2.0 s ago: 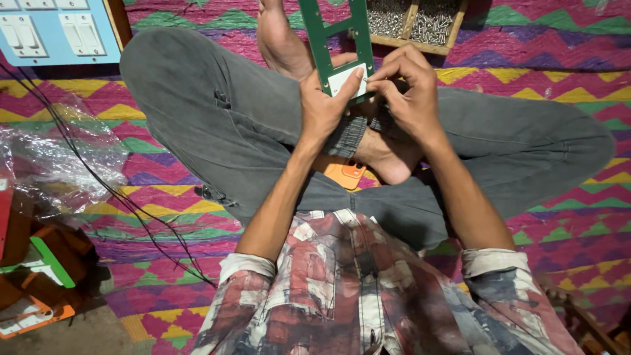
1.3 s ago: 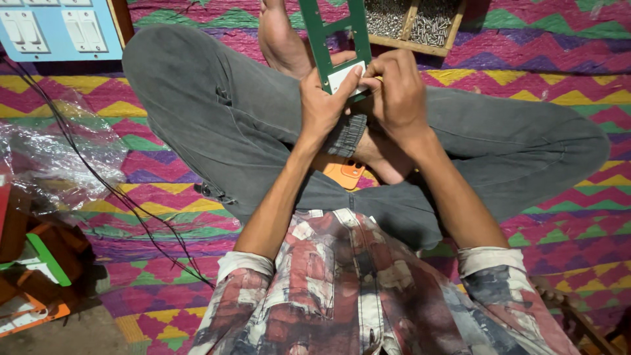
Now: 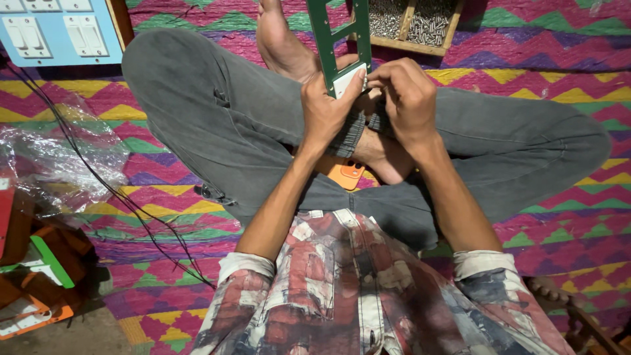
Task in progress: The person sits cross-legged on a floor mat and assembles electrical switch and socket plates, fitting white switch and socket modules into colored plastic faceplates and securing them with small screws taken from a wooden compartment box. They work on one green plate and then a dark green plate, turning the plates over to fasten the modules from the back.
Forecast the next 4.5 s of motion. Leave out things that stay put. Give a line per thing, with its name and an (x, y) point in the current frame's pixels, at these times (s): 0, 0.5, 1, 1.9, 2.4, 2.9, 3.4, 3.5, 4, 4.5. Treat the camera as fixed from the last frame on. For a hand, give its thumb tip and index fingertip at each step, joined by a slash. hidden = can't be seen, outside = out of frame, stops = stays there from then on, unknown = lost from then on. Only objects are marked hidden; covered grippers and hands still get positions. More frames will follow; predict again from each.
dark green faceplate with white socket: (342, 32) (344, 33) (337, 14) (331, 27) (340, 44) (398, 124) (317, 90) (314, 83) (325, 89) (333, 97)
left hand: (361, 72)/(356, 58) (361, 73)/(355, 56) (360, 72)/(355, 56) (355, 71)/(351, 57) (391, 131)/(402, 72) (412, 152)/(438, 95) (296, 67)/(329, 51) (296, 63)/(330, 44) (304, 58)/(336, 38) (312, 64)/(345, 54)
right hand: (382, 79)/(378, 73) (374, 79)/(373, 74) (367, 82)/(373, 76) (365, 79)/(376, 62) (423, 58)/(419, 50) (466, 58)/(444, 61) (392, 18)/(394, 5) (390, 16)/(392, 10) (390, 3)/(397, 0) (362, 42)/(364, 31)

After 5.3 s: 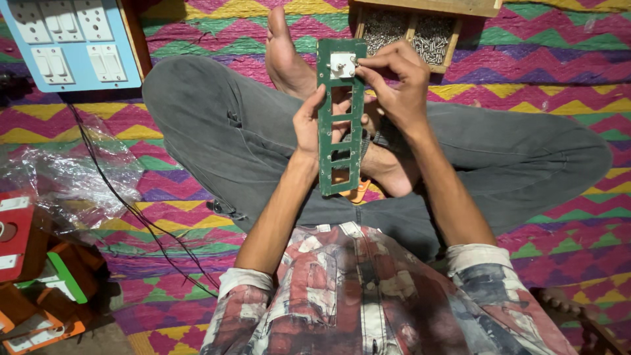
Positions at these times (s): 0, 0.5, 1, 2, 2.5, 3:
dark green faceplate with white socket: (341, 117) (336, 118) (335, 117) (336, 118) (330, 112) (373, 97)
left hand: (319, 86)/(353, 78) (310, 86)/(342, 71) (309, 86)/(343, 72) (310, 85)/(343, 72) (302, 85)/(328, 63) (321, 89)/(315, 52)
right hand: (359, 70)/(362, 63) (350, 77)/(363, 68) (356, 84)/(362, 66) (353, 83)/(354, 66) (362, 75)/(368, 59) (402, 83)/(384, 63)

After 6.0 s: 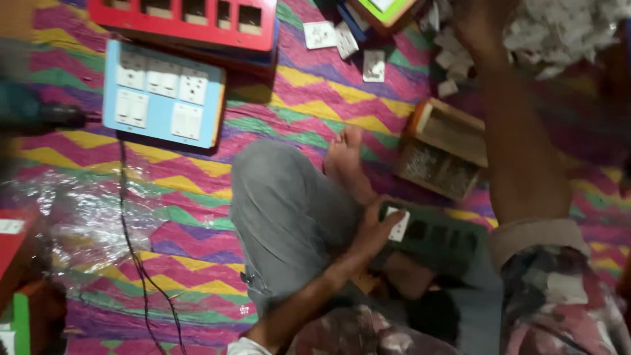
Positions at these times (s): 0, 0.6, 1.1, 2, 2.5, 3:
dark green faceplate with white socket: (432, 237) (434, 235) (427, 241) (443, 247) (443, 244) (441, 240)
narrow white switch module: hidden (465, 6) (483, 190) (421, 241) (420, 239) (420, 235)
left hand: (402, 211)/(398, 205) (402, 212)/(400, 210) (401, 216)/(400, 215) (420, 241)/(412, 222) (421, 240)/(413, 222) (422, 236)/(414, 217)

